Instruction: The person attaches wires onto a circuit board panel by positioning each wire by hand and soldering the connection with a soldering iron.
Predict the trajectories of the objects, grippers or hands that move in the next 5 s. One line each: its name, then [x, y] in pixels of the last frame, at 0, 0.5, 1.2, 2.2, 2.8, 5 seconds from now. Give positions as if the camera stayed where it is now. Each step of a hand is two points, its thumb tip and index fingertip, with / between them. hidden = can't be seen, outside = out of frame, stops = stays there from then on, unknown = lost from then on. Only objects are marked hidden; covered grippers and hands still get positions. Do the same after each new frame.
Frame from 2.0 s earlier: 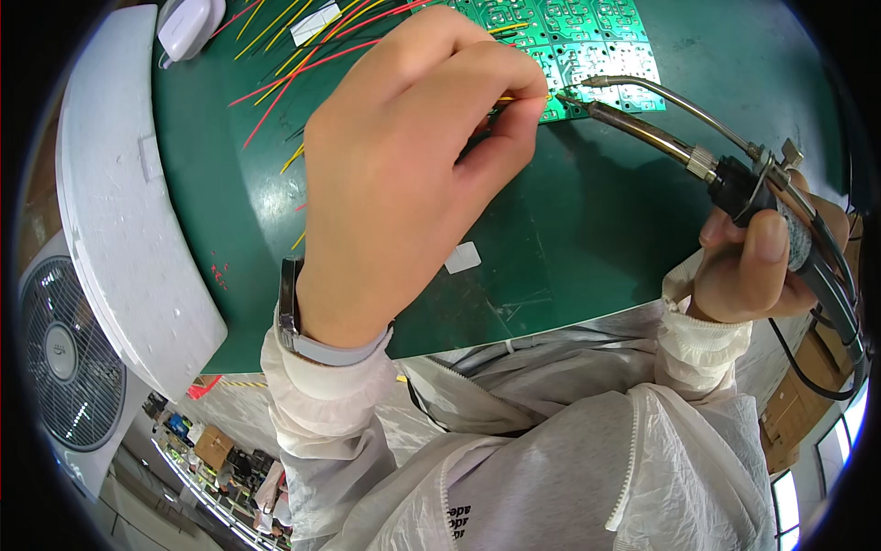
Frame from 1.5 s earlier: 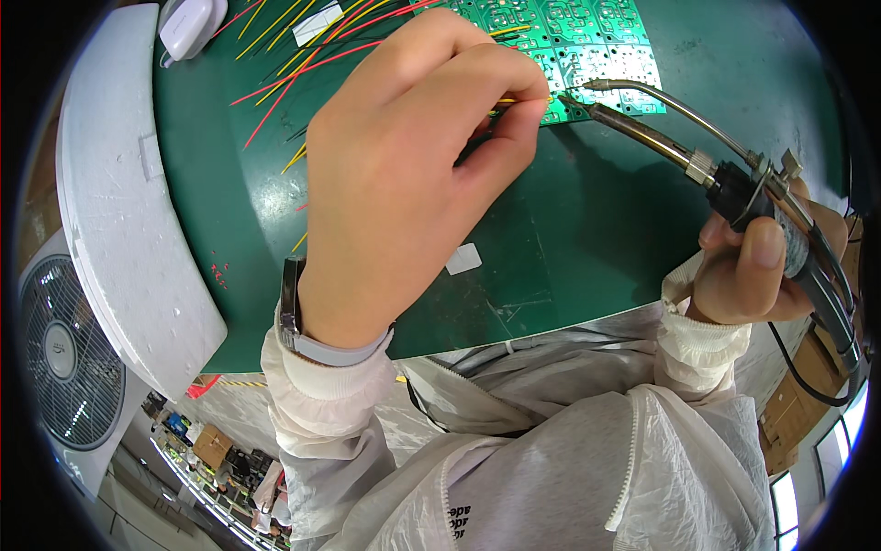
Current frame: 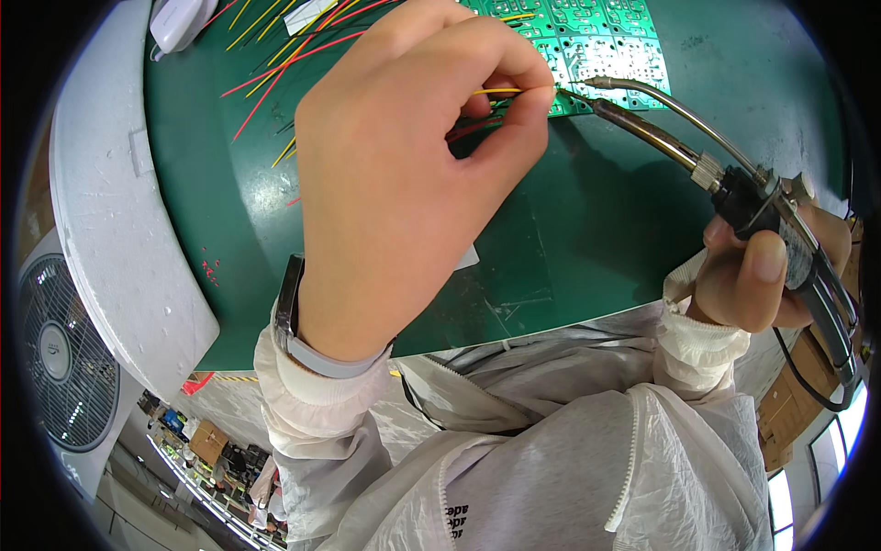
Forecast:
right hand: [774, 248]/[784, 189] [740, 253]/[795, 210] [720, 240]/[800, 203] [722, 254]/[792, 215] [737, 243]/[803, 216] [740, 256]/[799, 215]

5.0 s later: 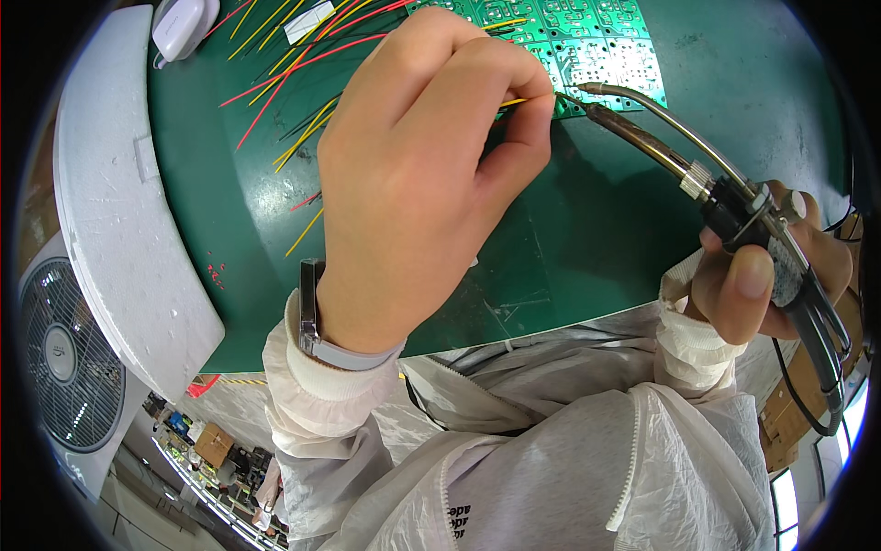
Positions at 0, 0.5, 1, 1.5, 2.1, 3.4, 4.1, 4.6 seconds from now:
soldering iron with solder feeder: [734, 212] [783, 170] [793, 124] [767, 95] [769, 94] hidden hidden hidden
green circuit board panel: [571, 33] [571, 33] outside outside [567, 47] [573, 66] stops
yellow wire: hidden [512, 98] [470, 268] stops
right hand: [737, 253]/[796, 211] [810, 217]/[814, 185] [801, 153]/[820, 155] [775, 120]/[788, 116] [770, 112]/[785, 107] unknown

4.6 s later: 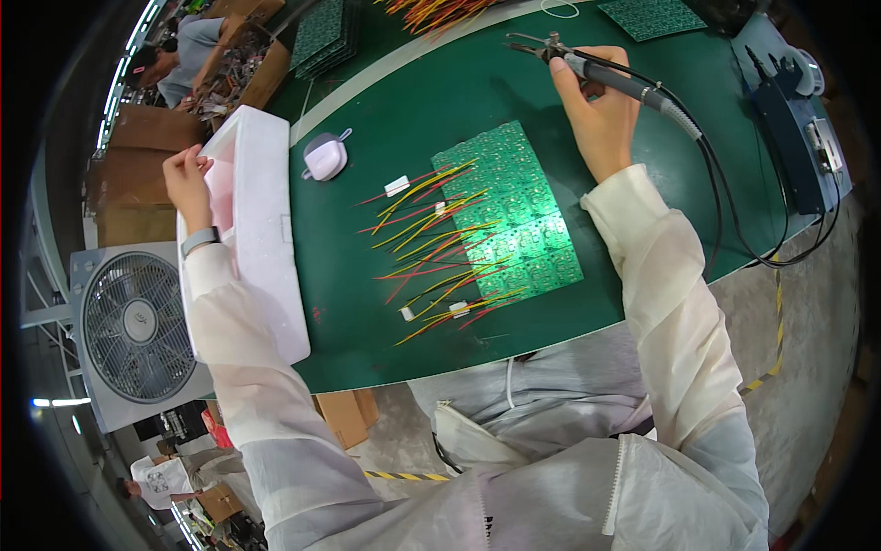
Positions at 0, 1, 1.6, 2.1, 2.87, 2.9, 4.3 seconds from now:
soldering iron with solder feeder: [575, 62] [573, 100] [572, 145] [570, 144] [566, 144] [566, 144] [562, 151]
left hand: [192, 149]/[193, 150] [464, 160]/[463, 155] [464, 159]/[463, 153] [466, 159]/[463, 153] [472, 157]/[471, 151] stops
right hand: [551, 65]/[573, 61] [561, 104]/[581, 96] [574, 145]/[587, 130] [576, 144]/[583, 131] [577, 146]/[580, 133] [577, 145]/[581, 133] [566, 161]/[583, 132]

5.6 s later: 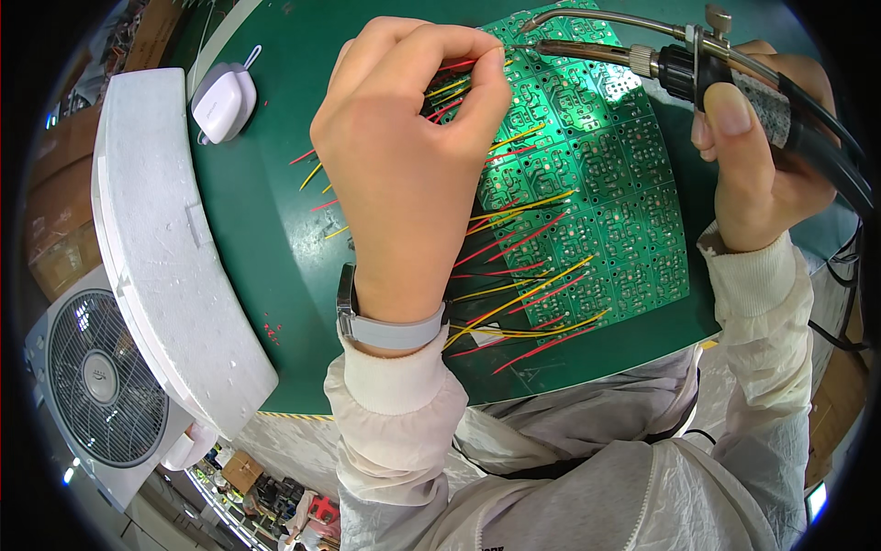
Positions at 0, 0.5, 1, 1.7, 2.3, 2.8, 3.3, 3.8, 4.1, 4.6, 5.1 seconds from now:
soldering iron with solder feeder: [697, 77] [696, 77] [693, 79] [720, 9] outside outside [745, 127] [747, 140] [743, 180] [728, 170] [732, 172]
red wire: [457, 66] [456, 66] [427, 76] [376, 99] stops
red wire: hidden hidden hidden hidden hidden hidden [470, 90] [486, 118] [498, 124] stops
right hand: [722, 90]/[735, 68] [713, 99]/[734, 64] [711, 100]/[732, 66] [730, 19]/[737, 11] outside outside [737, 151]/[772, 116] [748, 170]/[780, 144] [753, 207]/[783, 174] [735, 186]/[767, 174] [751, 173]/[767, 178]

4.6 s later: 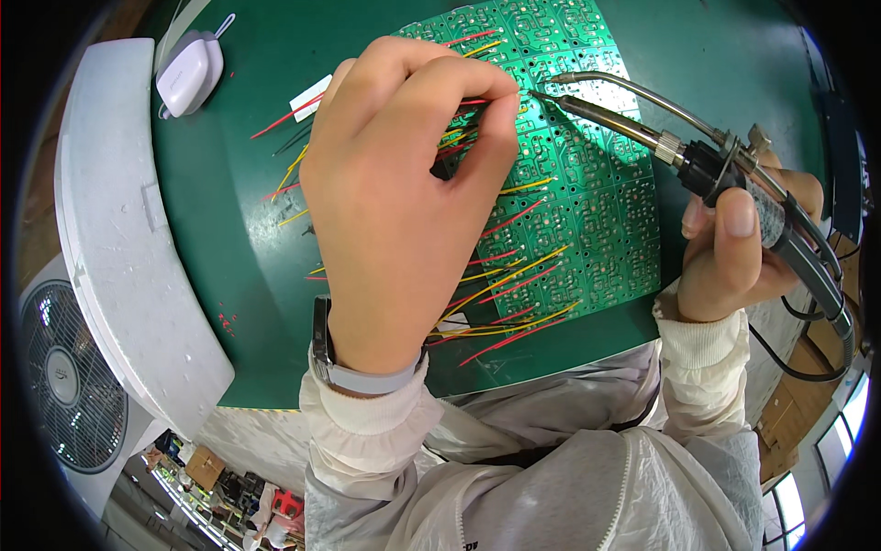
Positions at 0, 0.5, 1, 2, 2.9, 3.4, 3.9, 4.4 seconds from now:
soldering iron with solder feeder: [713, 171] [716, 173] [715, 169] [706, 187] [700, 190] [736, 171] [767, 136] [764, 134]
red wire: [472, 102] [475, 102] [479, 102] [486, 101] [487, 101] [427, 117] [371, 136] [371, 136]
right hand: [722, 186]/[750, 179] [737, 176]/[750, 182] [737, 176]/[742, 169] [710, 208]/[753, 191] [690, 219]/[747, 189] [726, 211]/[775, 179] [758, 177]/[789, 151] [746, 162]/[801, 158]

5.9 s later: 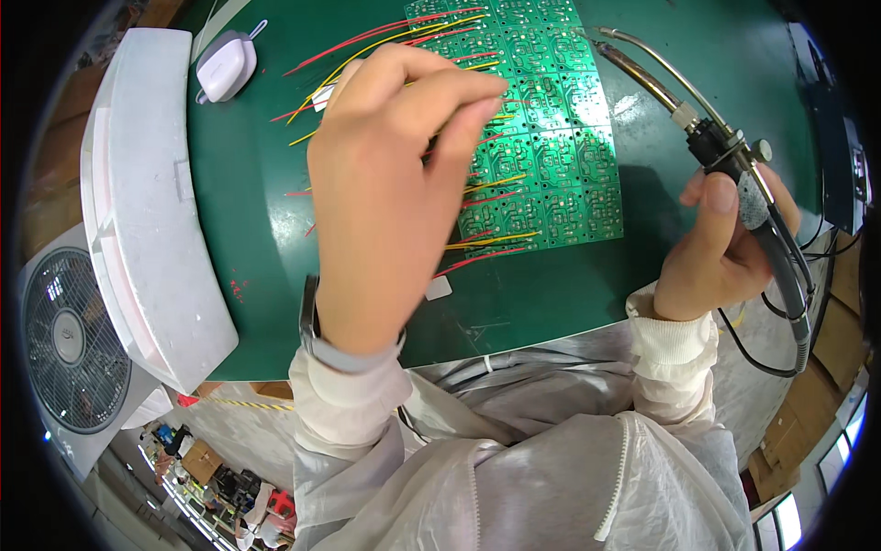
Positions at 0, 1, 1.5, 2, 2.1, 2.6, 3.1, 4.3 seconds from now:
soldering iron with solder feeder: [716, 147] [707, 174] [693, 180] [684, 176] [682, 175] [681, 175] [678, 177] [705, 146]
red wire: [504, 99] [485, 117] [493, 117] [486, 117] [489, 115] [491, 114] hidden [413, 136]
left hand: [471, 105]/[480, 89] [492, 117]/[493, 105] [487, 113]/[491, 102] [520, 114]/[519, 101] stops
right hand: [702, 176]/[750, 157] [695, 205]/[744, 178] [691, 208]/[739, 180] [689, 197]/[732, 170] [689, 195]/[730, 171] [689, 193]/[722, 170] [683, 198]/[724, 170] [703, 167]/[731, 155]

